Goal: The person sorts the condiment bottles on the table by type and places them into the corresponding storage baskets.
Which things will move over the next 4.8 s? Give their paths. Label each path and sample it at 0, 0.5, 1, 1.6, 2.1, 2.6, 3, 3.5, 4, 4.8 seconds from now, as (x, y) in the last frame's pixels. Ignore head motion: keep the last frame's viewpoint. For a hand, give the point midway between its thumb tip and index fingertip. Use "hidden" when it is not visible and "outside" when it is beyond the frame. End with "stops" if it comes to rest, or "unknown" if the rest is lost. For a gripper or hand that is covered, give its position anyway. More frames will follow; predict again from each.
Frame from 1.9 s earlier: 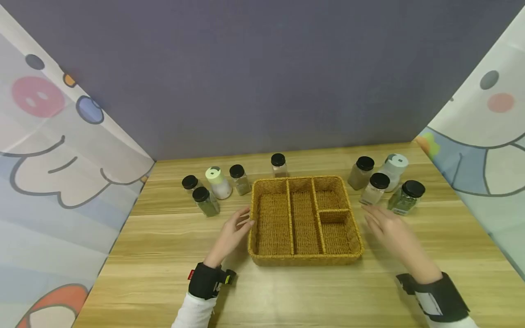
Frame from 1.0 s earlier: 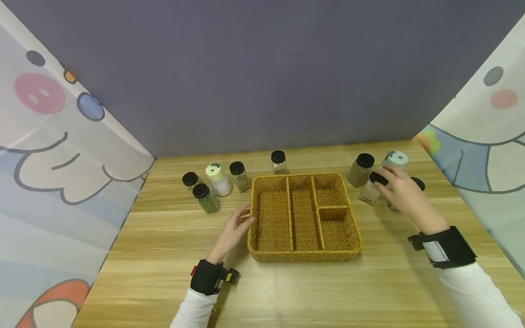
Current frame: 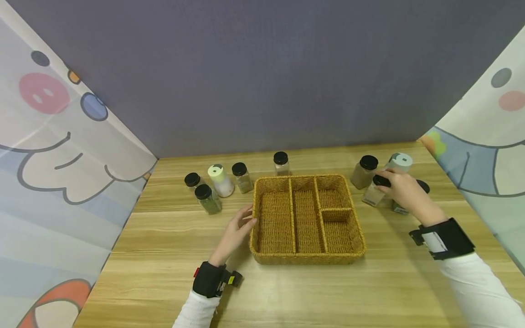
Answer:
black-lidded jar of beige powder: (377, 190) (376, 190) (376, 186) (373, 176) (366, 170) (355, 170) (344, 174) (337, 179) (334, 182) (332, 186)
right hand: (381, 182) (381, 181) (382, 176) (379, 167) (371, 161) (359, 161) (347, 165) (340, 170) (335, 174) (332, 178)

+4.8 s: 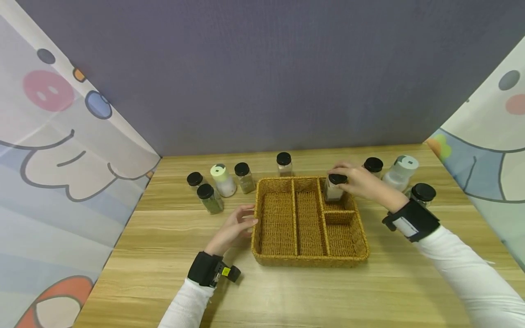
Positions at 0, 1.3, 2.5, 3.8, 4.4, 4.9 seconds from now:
right hand: (336, 180) (333, 184) (347, 172) (372, 163) stops

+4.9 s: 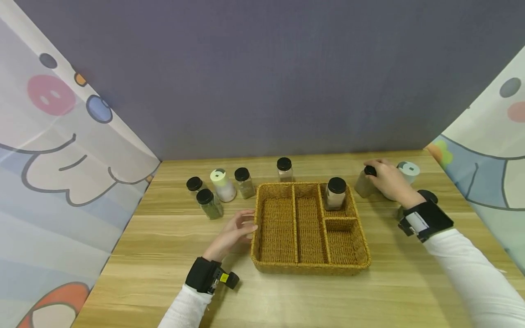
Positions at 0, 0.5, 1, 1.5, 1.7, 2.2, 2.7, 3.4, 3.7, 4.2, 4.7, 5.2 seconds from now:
black-lidded jar of brown powder: (366, 181) (362, 169) (350, 159) (335, 156) (331, 158) (322, 166) (313, 176) (309, 185) (307, 190) (308, 193) (309, 196) (309, 198)
right hand: (371, 169) (366, 159) (352, 150) (338, 146) (333, 147) (321, 156) (311, 168) (306, 180) (304, 184) (304, 188) (305, 193) (306, 195)

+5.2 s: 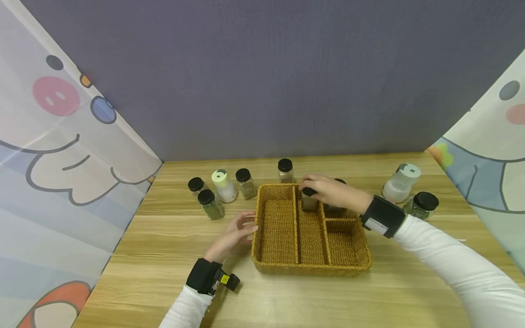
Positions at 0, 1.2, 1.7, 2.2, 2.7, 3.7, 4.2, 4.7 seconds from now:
right hand: (307, 196) (306, 197) (306, 197) (315, 191) (340, 180) (400, 184) (417, 194) (419, 200)

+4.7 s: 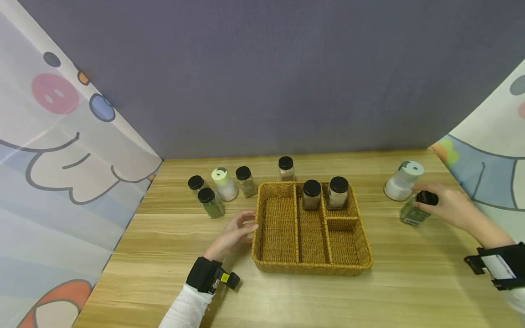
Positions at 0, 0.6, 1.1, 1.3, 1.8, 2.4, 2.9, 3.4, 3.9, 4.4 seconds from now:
large black-lidded jar of green herbs: (418, 208) (420, 206) (419, 207) (419, 207) (417, 207) (411, 202) (401, 203) (390, 205) (379, 206) (365, 211)
right hand: (422, 199) (424, 198) (425, 199) (425, 200) (424, 198) (418, 196) (404, 194) (394, 195) (386, 197) (368, 204)

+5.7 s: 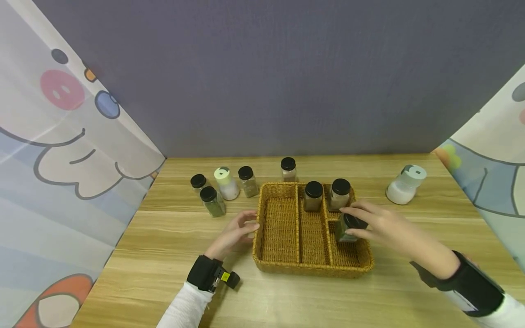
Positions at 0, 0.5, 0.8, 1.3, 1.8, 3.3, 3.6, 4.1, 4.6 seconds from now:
right hand: (348, 225) (346, 230) (346, 231) (342, 232) (341, 233) (338, 232) (337, 232) (339, 229) (356, 210)

